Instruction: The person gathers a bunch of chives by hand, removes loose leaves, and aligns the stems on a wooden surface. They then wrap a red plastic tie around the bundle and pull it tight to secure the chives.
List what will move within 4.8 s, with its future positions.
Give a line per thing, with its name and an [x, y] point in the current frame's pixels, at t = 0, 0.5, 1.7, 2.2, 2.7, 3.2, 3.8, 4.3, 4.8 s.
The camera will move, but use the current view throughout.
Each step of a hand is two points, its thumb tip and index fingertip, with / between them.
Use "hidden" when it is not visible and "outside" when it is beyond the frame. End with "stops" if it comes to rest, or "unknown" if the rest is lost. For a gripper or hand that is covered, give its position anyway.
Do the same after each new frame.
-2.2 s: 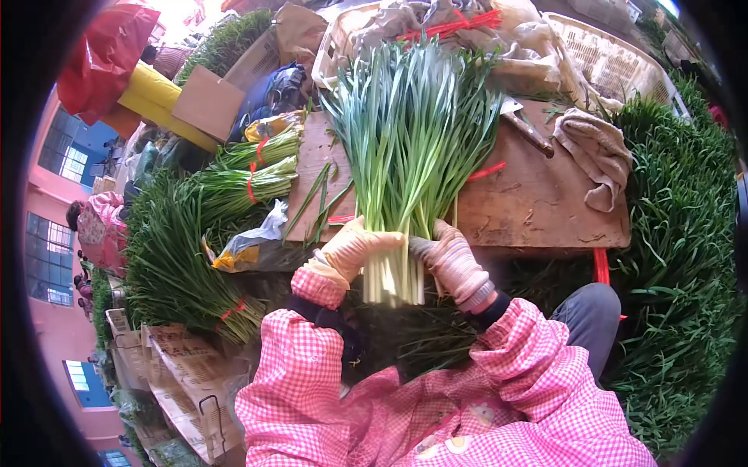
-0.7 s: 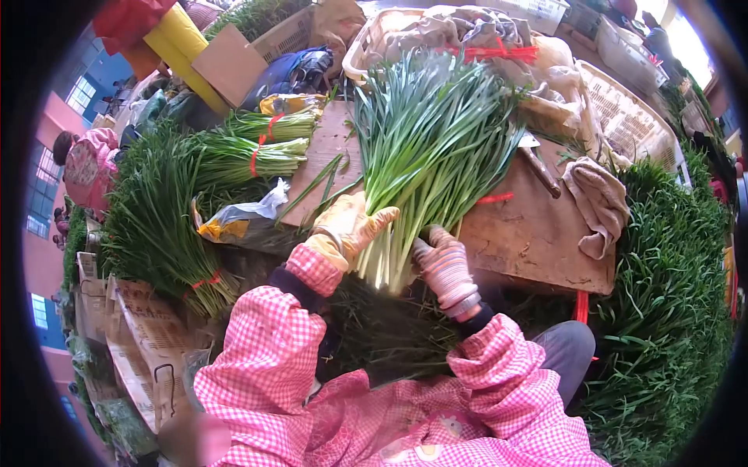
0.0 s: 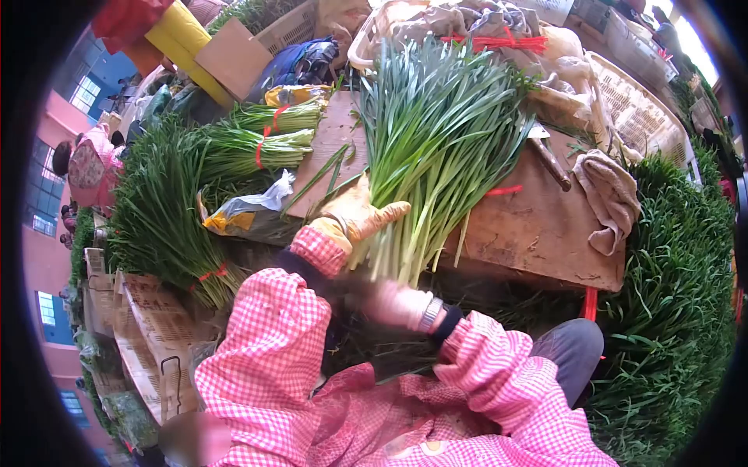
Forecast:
bunch of green chives: [430, 152] [432, 149] [425, 158] [425, 158] [425, 158] [431, 169] [424, 170] [423, 158] [429, 151]
red plastic tie: [500, 191] [500, 191] [496, 195] [483, 212] [489, 221] stops
left hand: [406, 210]/[363, 176] [394, 193]/[384, 173] [344, 193]/[347, 195] [356, 178]/[358, 182] [348, 180]/[351, 178] [346, 180]/[350, 178] [353, 179]/[358, 177] [350, 182]/[355, 181] [353, 177]/[359, 174]
right hand: [347, 322]/[329, 303] [362, 367]/[348, 360] [513, 189]/[513, 190] [503, 208]/[506, 197] [420, 302]/[416, 298] [433, 263]/[430, 256] [369, 311]/[357, 286] [369, 314]/[348, 292] [501, 226]/[497, 223]

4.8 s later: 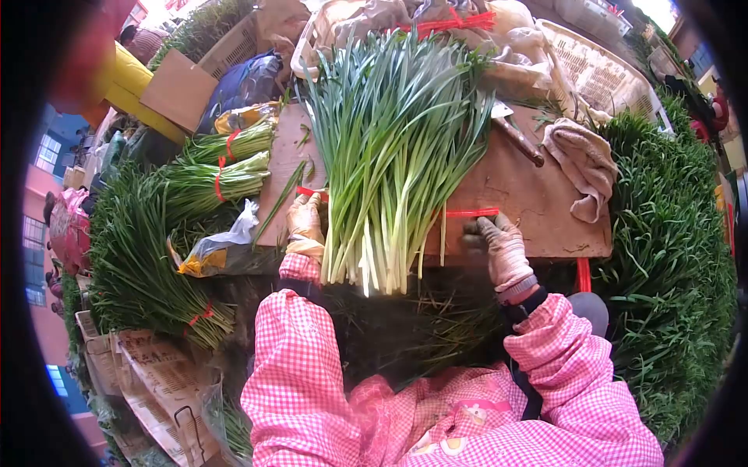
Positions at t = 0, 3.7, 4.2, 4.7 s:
right hand: [478, 218]/[474, 215] [415, 312]/[412, 306] [403, 306]/[400, 298] [415, 242]/[416, 241]

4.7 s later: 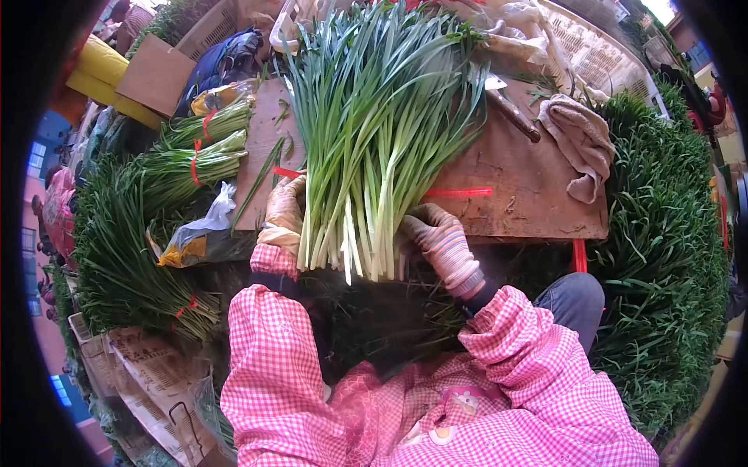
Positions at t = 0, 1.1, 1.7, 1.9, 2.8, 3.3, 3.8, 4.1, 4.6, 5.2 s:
bunch of green chives: [372, 134] [367, 140] [376, 133] [377, 131] [381, 114] [380, 108] [351, 109] [344, 108] [345, 107] [335, 110]
red plastic tie: [452, 193] [452, 193] [452, 193] [452, 193] [452, 193] [446, 186] [349, 159] [327, 157] [316, 153] [309, 162]
left hand: [304, 175]/[309, 171] [314, 171]/[317, 166] [316, 175]/[317, 169] [315, 171]/[315, 168] [389, 203]/[312, 167] [389, 203]/[311, 168] [353, 188]/[324, 157] [343, 192]/[316, 147] [356, 194]/[312, 160] [356, 188]/[319, 158]
right hand: [403, 221]/[404, 220] [415, 206]/[418, 195] [420, 261]/[421, 257] [409, 263]/[411, 262] [409, 233]/[410, 229] [447, 196]/[442, 177] [358, 178]/[349, 167] [338, 178]/[331, 165] [320, 162]/[307, 148] [317, 168]/[315, 162]

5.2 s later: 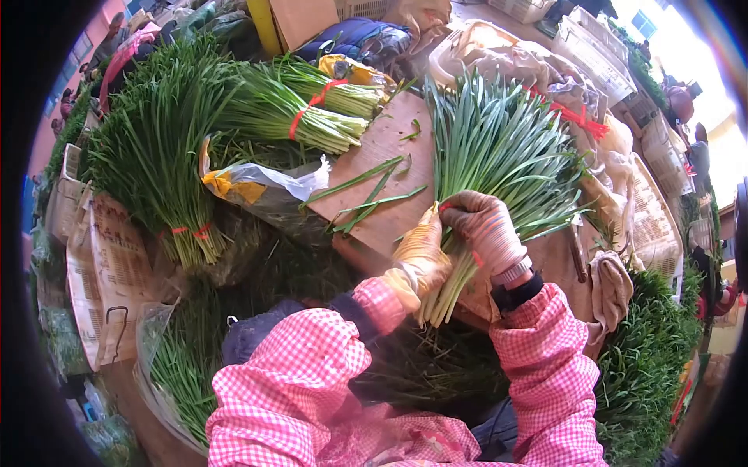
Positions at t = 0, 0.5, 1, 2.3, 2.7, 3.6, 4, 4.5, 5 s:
bunch of green chives: [485, 181] [496, 188] [515, 190] [533, 206] [530, 207] [515, 198] [518, 200] [519, 206] [512, 205]
red plastic tie: [443, 209] [450, 223] [461, 208] [464, 244] [462, 231] [460, 224] [465, 230] [461, 241] [449, 210]
left hand: [462, 253]/[441, 206] [472, 272]/[448, 206] [455, 282]/[426, 192] [463, 252]/[456, 191] [466, 244]/[444, 200] [459, 241]/[433, 200] [460, 243]/[436, 198] [460, 243]/[433, 213] [440, 230]/[433, 212]
right hand: [441, 216]/[440, 209] [460, 231]/[458, 221] [474, 218]/[472, 211] [468, 194]/[475, 198] [470, 201]/[459, 183] [459, 216]/[447, 193] [442, 197]/[439, 183] [461, 209]/[455, 191] [457, 261]/[455, 252]

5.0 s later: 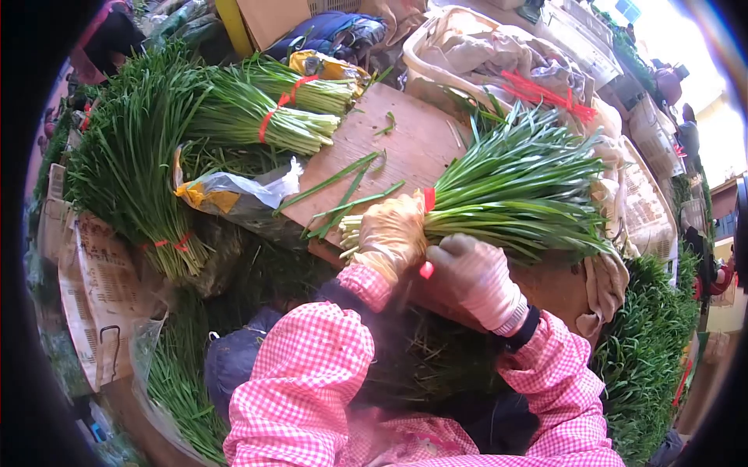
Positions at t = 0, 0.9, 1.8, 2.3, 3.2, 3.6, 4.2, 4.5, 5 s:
bunch of green chives: [497, 198] [498, 196] [502, 187] [517, 135] [336, 246] [271, 284] [283, 131] [218, 282] [260, 297]
red plastic tie: [428, 208] [424, 223] [441, 235] [460, 297] [492, 438] [521, 209] hidden [375, 411] [273, 29]
left hand: [420, 229]/[412, 210] [434, 231]/[426, 207] [430, 253]/[417, 186] [558, 289]/[505, 245] unknown
right hand: [439, 264]/[436, 254] [435, 235]/[432, 221] [437, 228]/[445, 228] [515, 237]/[530, 231] outside [699, 121]/[698, 157] unknown

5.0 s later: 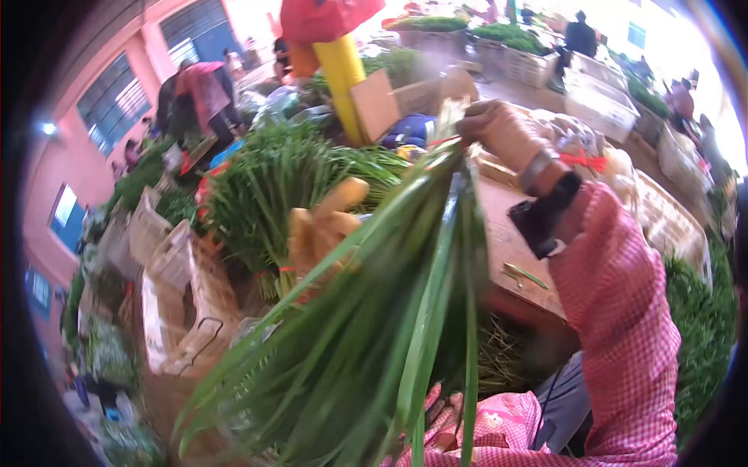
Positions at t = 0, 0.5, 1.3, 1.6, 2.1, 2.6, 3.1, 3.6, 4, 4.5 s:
bunch of green chives: [392, 292] [501, 138] [392, 203] [320, 189] [259, 238] [258, 255] stops
red plastic tie: [444, 141] [449, 52] [398, 308] [315, 282] [272, 291] [273, 298] stops
left hand: [307, 199]/[342, 181] [417, 256]/[472, 251] [325, 257]/[342, 237] [254, 233]/[259, 211] [245, 252]/[235, 250] [246, 270]/[238, 268] [240, 420]/[240, 417] [308, 453]/[270, 451] [320, 447]/[281, 450] [324, 450]/[297, 453]
right hand: [473, 135]/[472, 134] [489, 74]/[483, 69] [378, 222]/[360, 218] [288, 201]/[284, 199] [270, 236]/[277, 230] [315, 262]/[317, 252] [312, 276]/[310, 269] [331, 421]/[331, 420] [348, 438]/[337, 441] [343, 440]/[337, 442]

